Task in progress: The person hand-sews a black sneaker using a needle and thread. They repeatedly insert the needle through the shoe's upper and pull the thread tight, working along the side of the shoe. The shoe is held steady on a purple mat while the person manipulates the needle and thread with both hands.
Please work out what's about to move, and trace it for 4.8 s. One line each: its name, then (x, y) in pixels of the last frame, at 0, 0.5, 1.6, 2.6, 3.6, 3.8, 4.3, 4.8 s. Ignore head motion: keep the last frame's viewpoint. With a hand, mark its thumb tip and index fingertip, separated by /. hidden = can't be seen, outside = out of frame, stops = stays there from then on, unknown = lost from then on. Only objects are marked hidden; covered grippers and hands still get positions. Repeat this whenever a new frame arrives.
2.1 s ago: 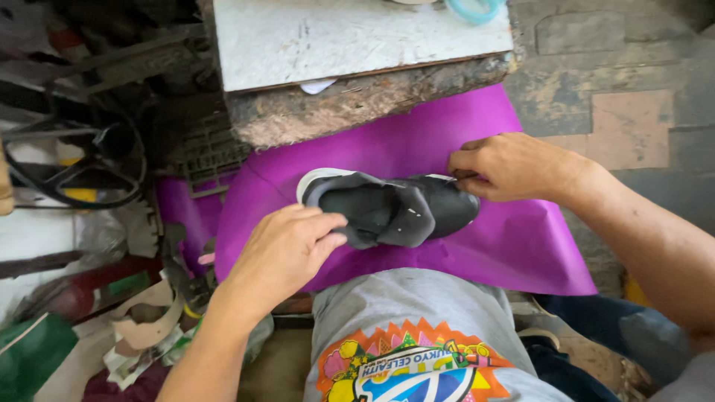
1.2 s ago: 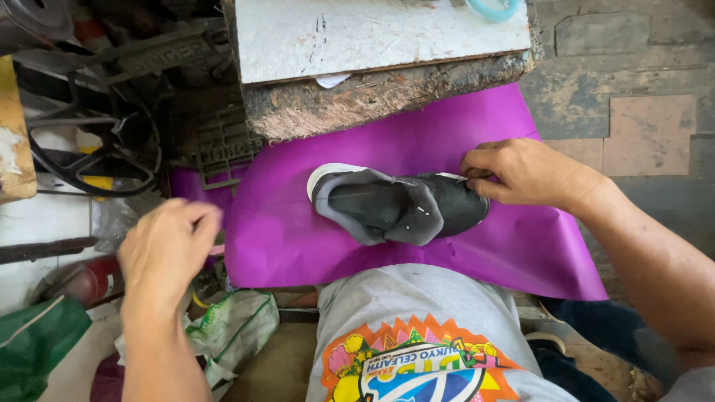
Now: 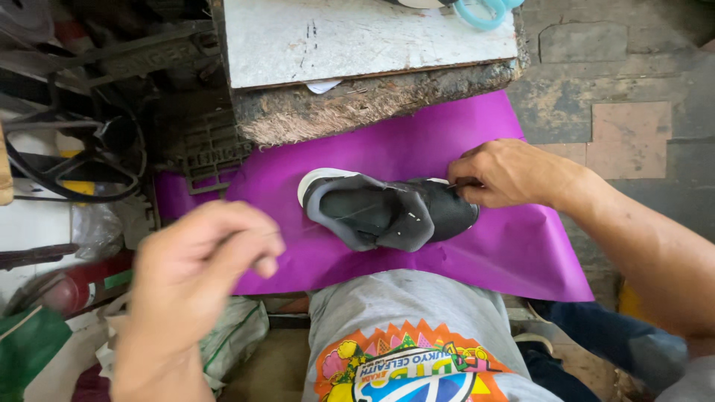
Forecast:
sewing awl needle with dark handle: (463, 182) (463, 187) (464, 184) (464, 178) (462, 189) (463, 190) (461, 201) (459, 193)
black sewing thread: (346, 216) (260, 178) (235, 215) (348, 219) (271, 183) (272, 183) (271, 188) (265, 189)
left hand: (265, 236)/(277, 251) (398, 234)/(397, 237) (261, 270)/(272, 269) (297, 260)/(305, 259) (391, 214)/(385, 223) (397, 221)/(393, 228) (420, 237)/(402, 243) (410, 229)/(397, 236)
right hand: (466, 191)/(463, 187) (461, 200)/(463, 197) (463, 195)/(464, 194) (455, 177)/(452, 169) (458, 201)/(457, 198) (458, 201)/(459, 199) (457, 212)/(459, 205) (454, 205)/(457, 204)

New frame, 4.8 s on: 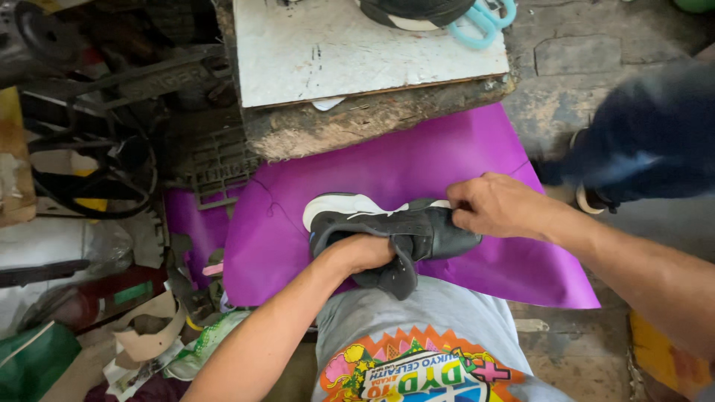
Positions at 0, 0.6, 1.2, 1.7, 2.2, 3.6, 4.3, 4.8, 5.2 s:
sewing awl needle with dark handle: (461, 207) (466, 204) hidden hidden hidden (496, 196) (478, 210) stops
black sewing thread: (274, 205) (272, 200) (275, 202) (273, 199) (274, 198) (283, 204) (286, 200) (261, 252) (262, 261)
left hand: (414, 243)/(402, 249) (419, 241)/(403, 248) (406, 241)/(398, 242) (408, 234)/(400, 236) (410, 233)/(400, 233) (398, 236)/(393, 235) (370, 249)/(384, 245) (166, 259)/(154, 233) (384, 218)/(383, 226)
right hand: (457, 218)/(459, 217) (463, 219)/(463, 216) (453, 222)/(464, 224) (459, 215)/(470, 221) (462, 221)/(467, 220) (474, 206)/(466, 198) (453, 234)/(459, 208) (456, 227)/(471, 219) (456, 228)/(471, 219)

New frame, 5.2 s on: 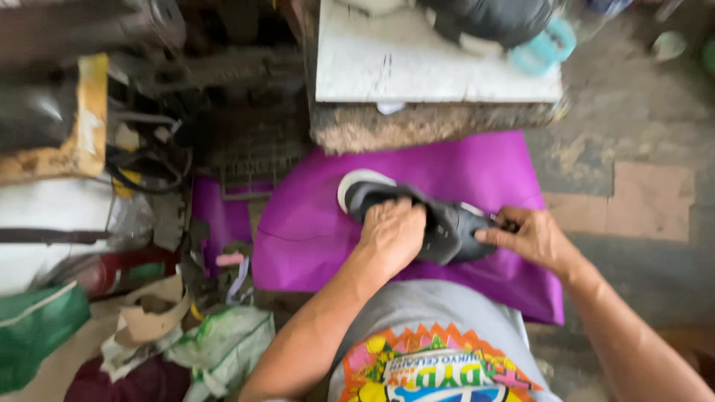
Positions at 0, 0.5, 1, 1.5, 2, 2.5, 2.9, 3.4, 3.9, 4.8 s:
black sneaker with white sole: (422, 220) (418, 217) (417, 217) (416, 221) (390, 207) (396, 209) (396, 208) (397, 210) (393, 204) (421, 207)
sewing awl needle with dark handle: (504, 223) (502, 227) (505, 225) (498, 234) (484, 222) (490, 219) (478, 225) (467, 216) (462, 212) (493, 204)
black sewing thread: (302, 238) (306, 230) (310, 221) (527, 187) (527, 187) (527, 187) (527, 187) (527, 187) (474, 192) (392, 198)
left hand: (419, 217)/(414, 226) (332, 230)/(332, 229) (195, 202)/(195, 179) (456, 197)/(433, 226) (421, 227)/(416, 203) (424, 224)/(421, 210) (426, 225)/(426, 207) (427, 239)/(432, 218) (432, 237)/(435, 220) (372, 192)/(379, 198)
right hand: (482, 239)/(497, 233) (481, 234)/(497, 235) (482, 234)/(512, 241) (473, 247)/(492, 235) (472, 239)/(479, 233) (483, 230)/(471, 215) (471, 232)/(459, 224) (460, 221)/(458, 222) (461, 223)/(458, 216) (489, 214)/(486, 220)

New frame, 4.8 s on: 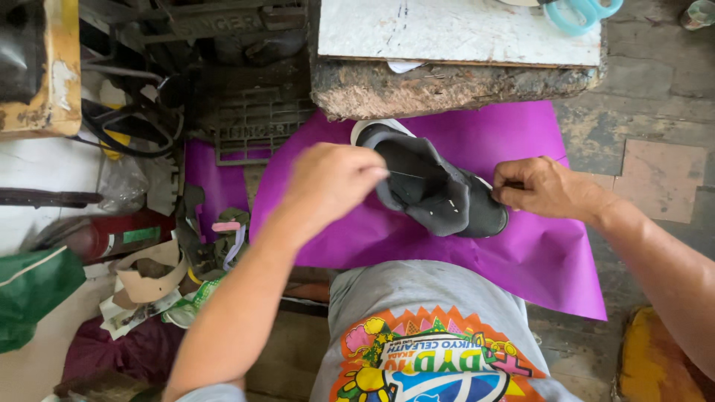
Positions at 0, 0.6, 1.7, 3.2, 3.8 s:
black sneaker with white sole: (430, 184) (431, 183) (424, 195) (413, 203) (416, 200)
black sewing thread: (404, 175) (287, 146) (552, 167) stops
left hand: (382, 168)/(388, 174) (83, 92)/(96, 102) (436, 221)/(423, 234) (443, 218)/(420, 221) (435, 197)/(428, 197)
right hand: (503, 195)/(499, 200) (503, 197)/(500, 202) (496, 208)/(495, 204) (491, 204)/(487, 203) (490, 214)/(491, 211)

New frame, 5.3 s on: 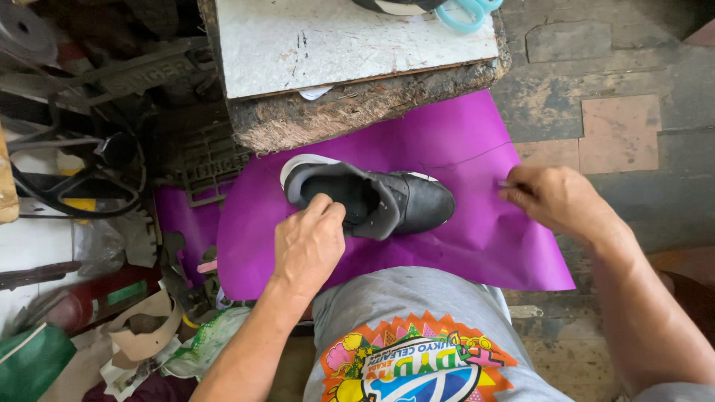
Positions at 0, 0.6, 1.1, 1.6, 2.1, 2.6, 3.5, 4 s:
sewing awl needle with dark handle: (512, 185) (443, 152) (614, 88) (495, 175) (495, 185) (488, 191) (534, 144) hidden
black sewing thread: (469, 160) (435, 173) (471, 164) (463, 172) (462, 172) (461, 172) (467, 166) (542, 132)
left hand: (327, 216)/(332, 229) (337, 220)/(334, 234) (339, 216)/(337, 232) (331, 215)/(332, 230) (330, 213)/(330, 231) (335, 215)/(333, 229) (357, 219)/(338, 223) (368, 212)/(343, 219)
right hand: (505, 194)/(511, 192) (424, 171)/(427, 148) (585, 102)/(594, 88) (472, 193)/(480, 180) (477, 202)/(484, 186) (468, 192)/(468, 184) (516, 148)/(513, 156) outside

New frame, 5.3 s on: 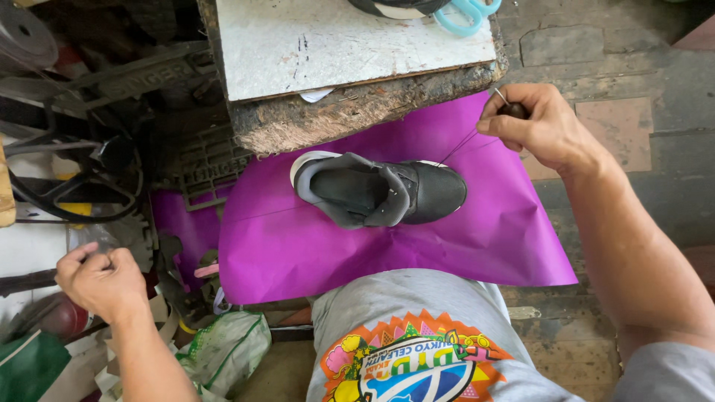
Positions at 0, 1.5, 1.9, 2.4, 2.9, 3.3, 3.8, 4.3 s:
sewing awl needle with dark handle: (509, 105) (493, 133) (507, 126) (524, 165) (487, 173) (454, 181) (462, 177) (461, 181)
black sewing thread: (458, 147) (456, 138) (463, 155) (470, 171) (441, 162) (272, 171) (271, 173) (267, 178)
left hand: (109, 258)/(116, 262) (375, 198)/(360, 211) (372, 204)/(356, 215) (379, 205)/(369, 211) (386, 207)/(364, 215) (351, 215)/(358, 219) (345, 189)/(349, 204) (354, 220)/(325, 230)
right hand: (480, 128)/(486, 126) (476, 132)/(471, 108) (486, 150)/(483, 141) (510, 184)/(498, 178) (652, 144)/(646, 130) (433, 199)/(430, 161) (436, 202)/(456, 185) (434, 200)/(457, 191)

